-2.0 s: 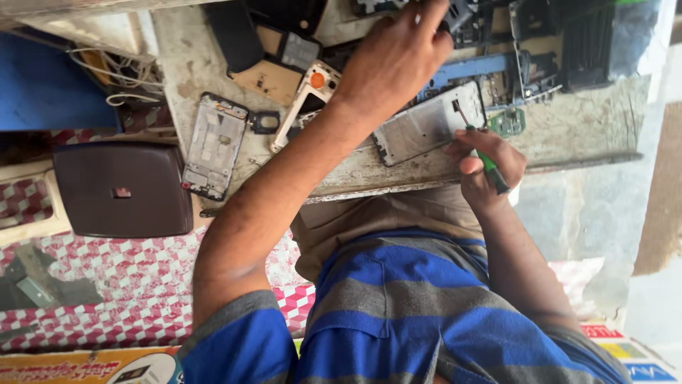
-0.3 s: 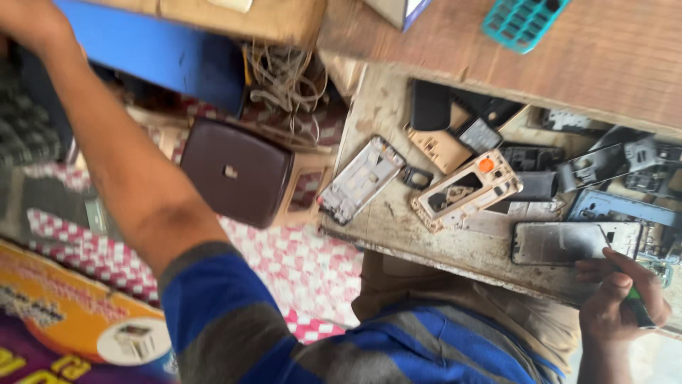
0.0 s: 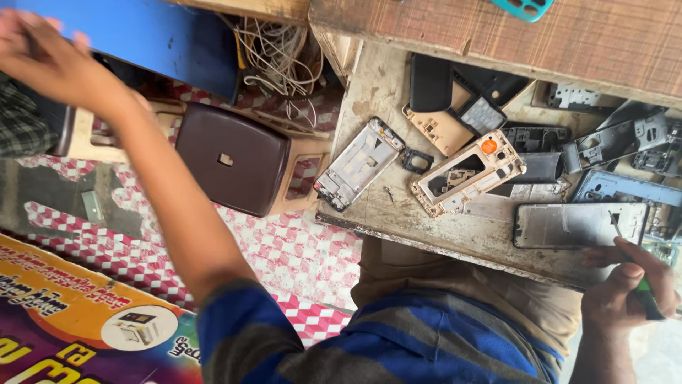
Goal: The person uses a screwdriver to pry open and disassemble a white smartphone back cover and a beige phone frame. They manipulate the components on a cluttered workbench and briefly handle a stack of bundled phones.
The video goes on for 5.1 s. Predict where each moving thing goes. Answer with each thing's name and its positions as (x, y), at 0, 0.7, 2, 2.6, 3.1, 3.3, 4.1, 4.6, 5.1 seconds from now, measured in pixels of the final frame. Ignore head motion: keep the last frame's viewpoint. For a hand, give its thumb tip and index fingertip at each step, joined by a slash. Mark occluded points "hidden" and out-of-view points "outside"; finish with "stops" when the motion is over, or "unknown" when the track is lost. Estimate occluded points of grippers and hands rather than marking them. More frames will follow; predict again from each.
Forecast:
green-handled screwdriver: (637, 275) (597, 275) (595, 285) (609, 277) (572, 276) (576, 273) (576, 271) (605, 271) (599, 268)
silver phone panel with black rim: (580, 226) (562, 224) stops
left hand: outside (540, 253)/(542, 213) (528, 252)/(541, 210) (529, 248)/(542, 211) (532, 247)/(549, 212) (533, 250)/(550, 214) (528, 251)/(550, 213) stops
right hand: (634, 272)/(619, 253) (579, 251)/(595, 255) (591, 255)/(597, 259) (588, 246)/(597, 248) (576, 250)/(587, 274) (589, 241)/(593, 268) (574, 252)/(582, 254) (589, 248)/(598, 244) (581, 249)/(589, 248)

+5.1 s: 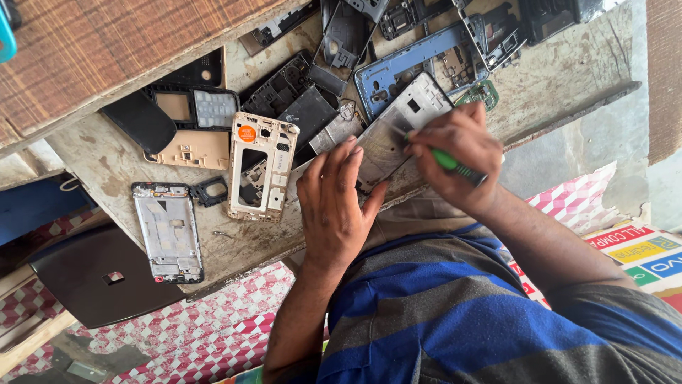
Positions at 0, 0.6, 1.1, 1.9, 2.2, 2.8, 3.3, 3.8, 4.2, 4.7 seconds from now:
left hand: (383, 181)/(357, 148) (384, 180)/(356, 149) (383, 181)/(356, 150) (384, 182)/(358, 152) (385, 180)/(357, 152) (384, 181)/(357, 151) (383, 181)/(357, 151) (383, 182)/(356, 151) (406, 213)/(367, 164) outside
right hand: (416, 147)/(417, 146) (417, 144)/(418, 144) (415, 143)/(414, 138) (412, 149)/(410, 140) (410, 154)/(410, 145) (411, 154)/(411, 139) (412, 149)/(413, 141) (413, 151)/(415, 149) (428, 142)/(427, 132) (418, 148)/(420, 141)

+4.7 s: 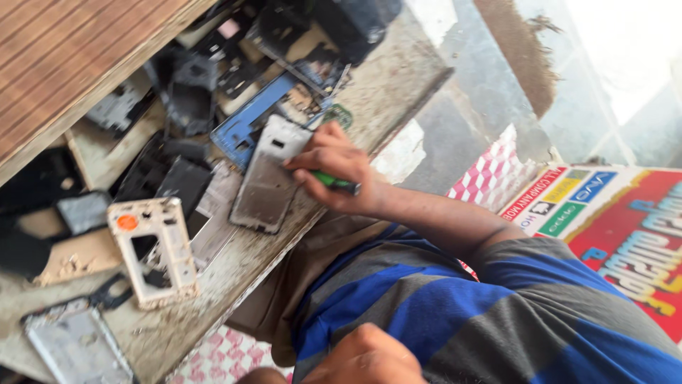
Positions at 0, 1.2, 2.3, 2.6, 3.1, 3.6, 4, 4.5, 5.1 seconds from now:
green-handled screwdriver: (320, 176) (322, 186) (344, 186) (339, 187) (332, 187) (332, 185) (329, 186) (336, 181) (336, 181)
left hand: outside/(439, 379) (412, 366)/(407, 359) outside outside/(490, 373) outside/(471, 367) outside outside outside outside
right hand: (297, 173)/(293, 167) (298, 180)/(295, 177) (316, 173)/(311, 169) (312, 175)/(311, 168) (307, 181)/(307, 174) (312, 176)/(308, 170) (307, 176)/(301, 172) (314, 171)/(311, 164) (312, 172)/(309, 165)

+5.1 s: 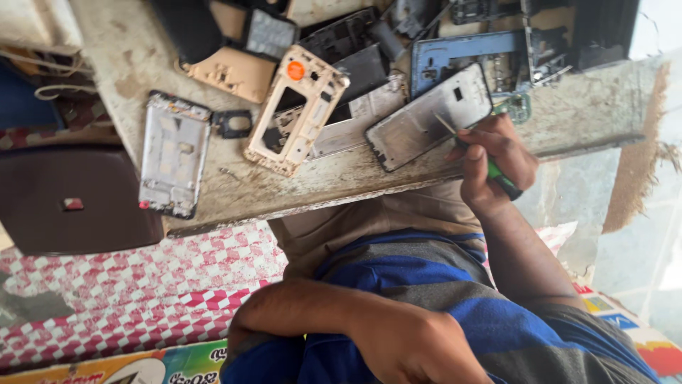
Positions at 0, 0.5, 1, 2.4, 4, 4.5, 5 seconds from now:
green-handled screwdriver: (486, 163) (484, 164) (475, 166) (481, 172) (486, 134) (475, 122) (464, 112)
left hand: outside outside outside/(472, 382) outside outside unknown
right hand: (475, 141)/(467, 134) (474, 141)/(467, 135) (463, 142)/(457, 143) (467, 140)/(459, 139) (477, 127)/(468, 116) unknown

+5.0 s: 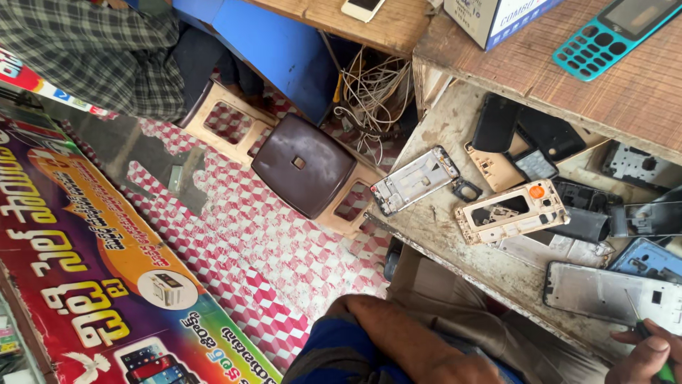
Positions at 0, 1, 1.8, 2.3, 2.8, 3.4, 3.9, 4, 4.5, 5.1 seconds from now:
green-handled screwdriver: (645, 336) (646, 381) (617, 350) (615, 338) (618, 332) (624, 336) (624, 348) (626, 357) (617, 352) (638, 345)
silver phone panel with black rim: (616, 298) (616, 298) (616, 298) (603, 297) (620, 296) (611, 285) (655, 293) (654, 293) (649, 306) (609, 270)
right hand: (653, 328)/(646, 315) (642, 346)/(637, 337) (607, 337)/(605, 324) (588, 334)/(621, 311) (598, 327)/(623, 306) (595, 310)/(609, 294) (602, 322)/(609, 305) (607, 337)/(612, 321) (599, 337)/(608, 322) (603, 320)/(607, 299)

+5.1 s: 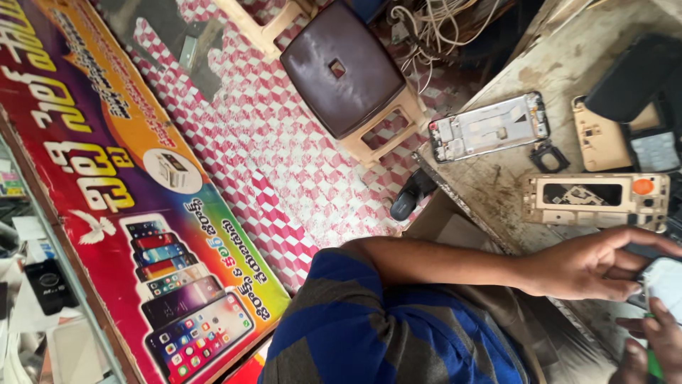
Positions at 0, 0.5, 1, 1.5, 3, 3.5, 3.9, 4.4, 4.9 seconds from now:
green-handled screwdriver: (652, 357) (642, 377) (607, 333) (616, 334) (658, 365) (649, 354) (624, 342) (650, 364) (652, 367)
silver phone panel with black rim: (666, 286) outside outside outside (678, 324) (672, 322) (670, 318) (667, 314) (662, 313)
left hand: (641, 295)/(670, 251) (635, 297)/(674, 273) (599, 283)/(618, 263) (598, 286)/(615, 273) (584, 279)/(596, 265) (579, 268)/(590, 253) (577, 263)/(585, 248) (572, 258)/(582, 245) (572, 258)/(581, 245)
right hand: (624, 324)/(641, 308) (632, 355)/(641, 343) (613, 352)/(615, 347) (597, 330)/(612, 334) (627, 340)/(642, 353) (619, 342)/(635, 344) (626, 347)/(639, 351) (628, 361)/(643, 361) (636, 369)/(648, 376)

